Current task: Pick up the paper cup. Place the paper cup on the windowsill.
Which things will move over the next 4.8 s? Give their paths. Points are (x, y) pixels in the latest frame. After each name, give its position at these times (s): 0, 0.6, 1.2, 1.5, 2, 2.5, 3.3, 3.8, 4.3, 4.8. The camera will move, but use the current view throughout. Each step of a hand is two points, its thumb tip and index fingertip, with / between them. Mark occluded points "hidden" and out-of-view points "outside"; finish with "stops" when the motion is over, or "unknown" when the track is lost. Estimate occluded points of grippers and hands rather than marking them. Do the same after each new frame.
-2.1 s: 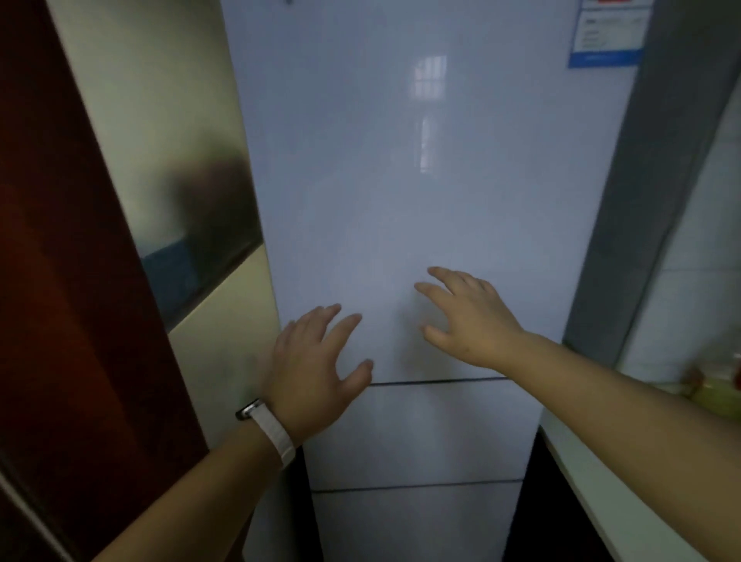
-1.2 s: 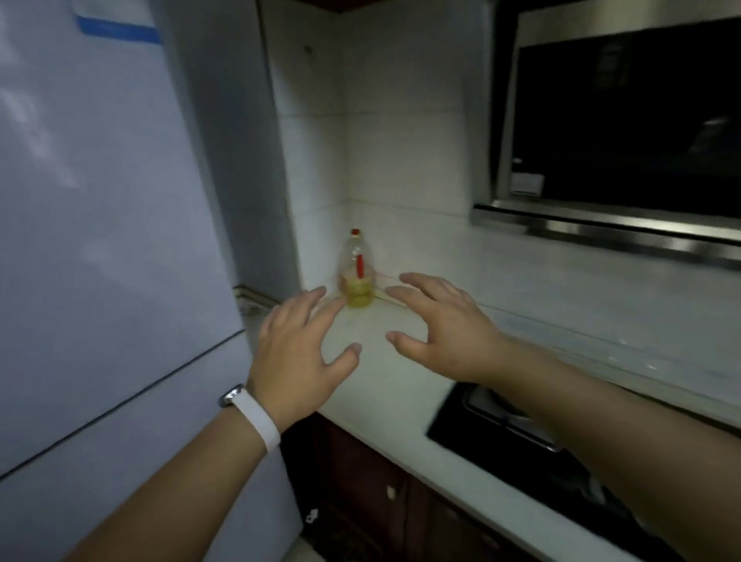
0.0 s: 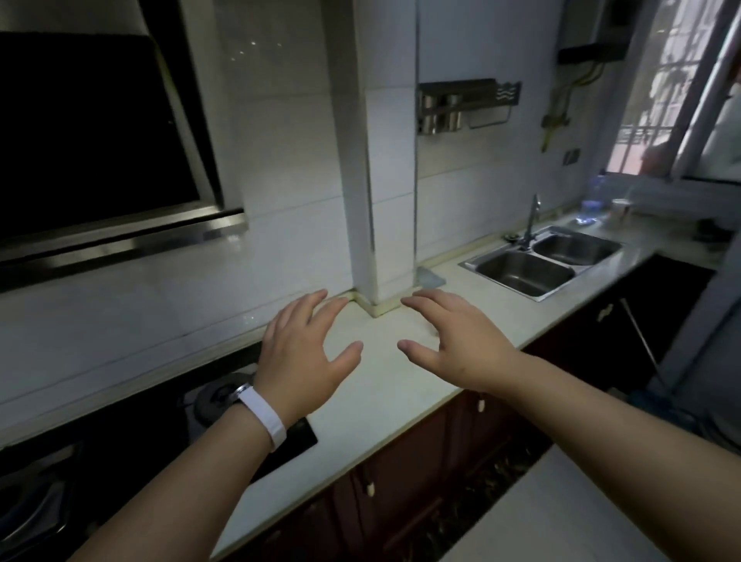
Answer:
white paper cup with red print: (441, 316) (441, 316) (441, 316) (441, 316) (441, 316) (441, 315) (452, 266) (502, 225) (582, 207) (657, 194)
left hand: (357, 342)/(344, 300) (454, 286)/(442, 260) (433, 275)/(423, 259) (441, 286)/(427, 270) (460, 300)/(423, 295) (457, 318)/(433, 307) (464, 275)/(448, 255) (512, 228)/(496, 212) (594, 212)/(583, 193) (672, 201)/(660, 185)
right hand: (399, 341)/(403, 299) (490, 301)/(492, 273) (458, 273)/(460, 255) (456, 284)/(456, 266) (460, 299)/(453, 285) (458, 304)/(452, 291) (476, 269)/(471, 253) (526, 236)/(525, 219) (618, 216)/(619, 201) (699, 207)/(698, 193)

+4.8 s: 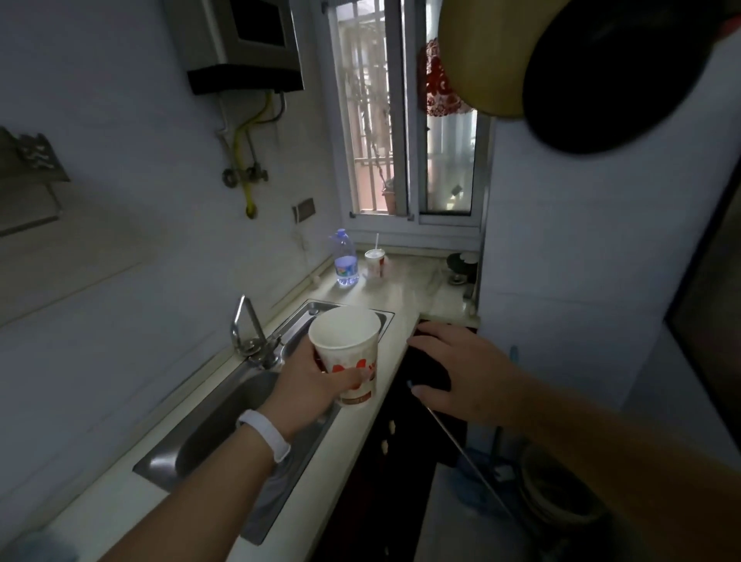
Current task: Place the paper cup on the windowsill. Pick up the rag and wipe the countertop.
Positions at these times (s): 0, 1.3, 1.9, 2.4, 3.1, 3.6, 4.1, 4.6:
white paper cup with red print: (346, 352) (354, 255) (357, 242) (360, 253) (362, 268) (362, 260) stops
left hand: (369, 377)/(346, 332) (364, 265)/(352, 250) (369, 247)/(350, 247) (371, 264)/(354, 258) (371, 280)/(357, 273) (366, 273)/(346, 267) (340, 242)/(328, 239) (307, 253)/(285, 250)
right hand: (411, 388)/(407, 339) (386, 262)/(385, 243) (381, 244)/(377, 239) (379, 261)/(377, 251) (381, 271)/(379, 264) (376, 266)/(374, 258) (360, 238)/(354, 231) (326, 238)/(311, 232)

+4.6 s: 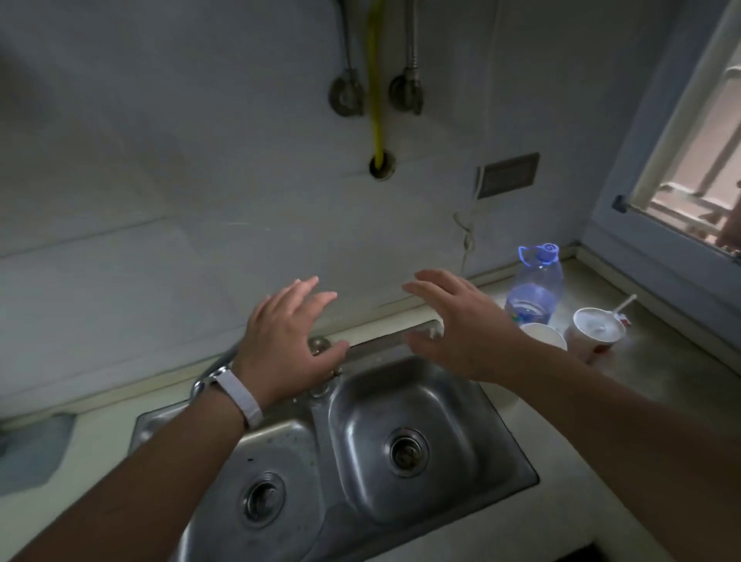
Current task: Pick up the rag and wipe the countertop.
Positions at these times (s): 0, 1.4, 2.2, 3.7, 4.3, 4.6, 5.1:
blue-gray rag: (32, 452) (32, 452) (32, 452) (36, 452) (55, 450) (6, 480) outside
right hand: (403, 333)/(404, 284) outside outside outside outside/(11, 458) outside outside

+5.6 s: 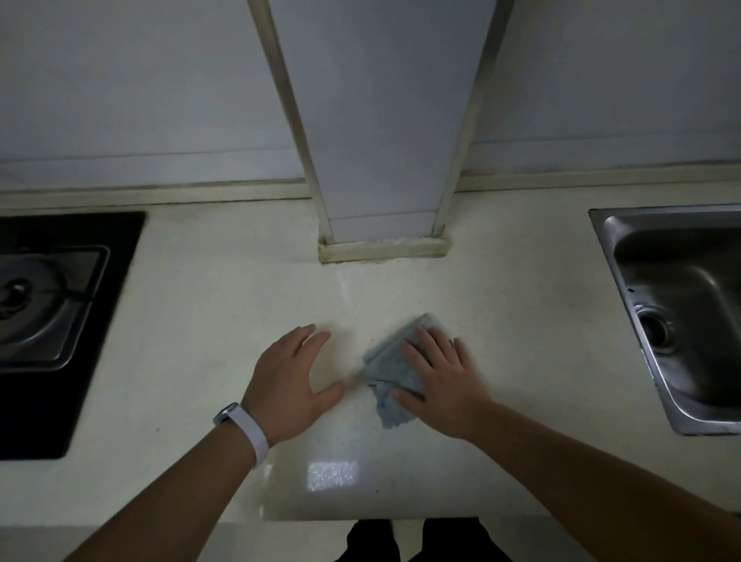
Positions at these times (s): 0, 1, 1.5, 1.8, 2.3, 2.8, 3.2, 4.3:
blue-gray rag: (405, 369) (337, 312) (295, 371) (328, 404) (502, 360) (473, 329) (334, 335) (416, 368)
left hand: (345, 382)/(325, 333) (298, 350)/(278, 313) (282, 367)/(259, 326) (317, 360)/(293, 320) (403, 346)/(380, 302) (374, 333)/(350, 299) (296, 344)/(273, 316) (376, 336)/(354, 302)
right hand: (394, 387)/(402, 342) (316, 327)/(330, 279) (279, 406)/(272, 351) (321, 437)/(308, 381) (492, 377)/(493, 327) (459, 345)/(460, 300) (321, 360)/(313, 312) (410, 390)/(394, 342)

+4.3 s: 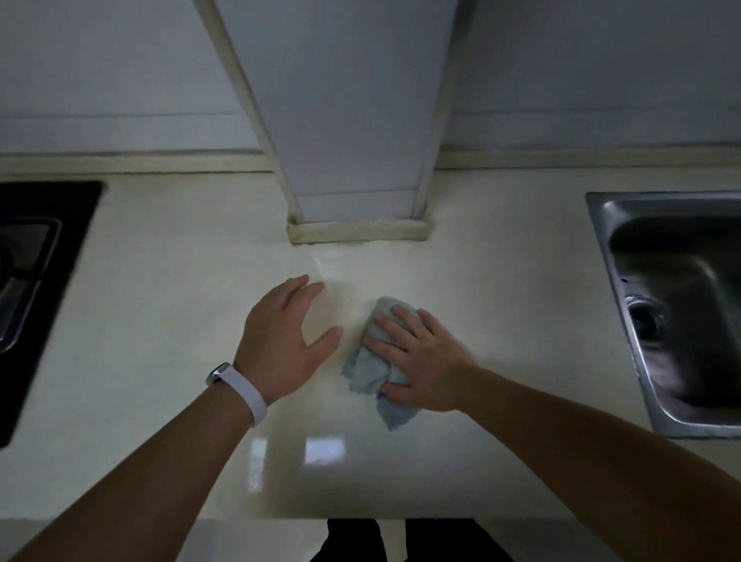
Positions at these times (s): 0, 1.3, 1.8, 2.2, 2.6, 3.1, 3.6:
blue-gray rag: (386, 360) (464, 317) (499, 256) (522, 222) (550, 191) (506, 194) (494, 195)
left hand: (339, 327)/(319, 288) (447, 256)/(422, 216) (488, 232)/(496, 239) (483, 209)/(483, 213) (519, 180)/(516, 181) (464, 175)/(464, 169) (480, 200)/(475, 183)
right hand: (378, 384)/(365, 332) (471, 267)/(459, 266) (495, 253)/(492, 232) (563, 193)/(545, 198) (587, 165)/(579, 164) (533, 152)/(529, 154) (518, 187)/(507, 165)

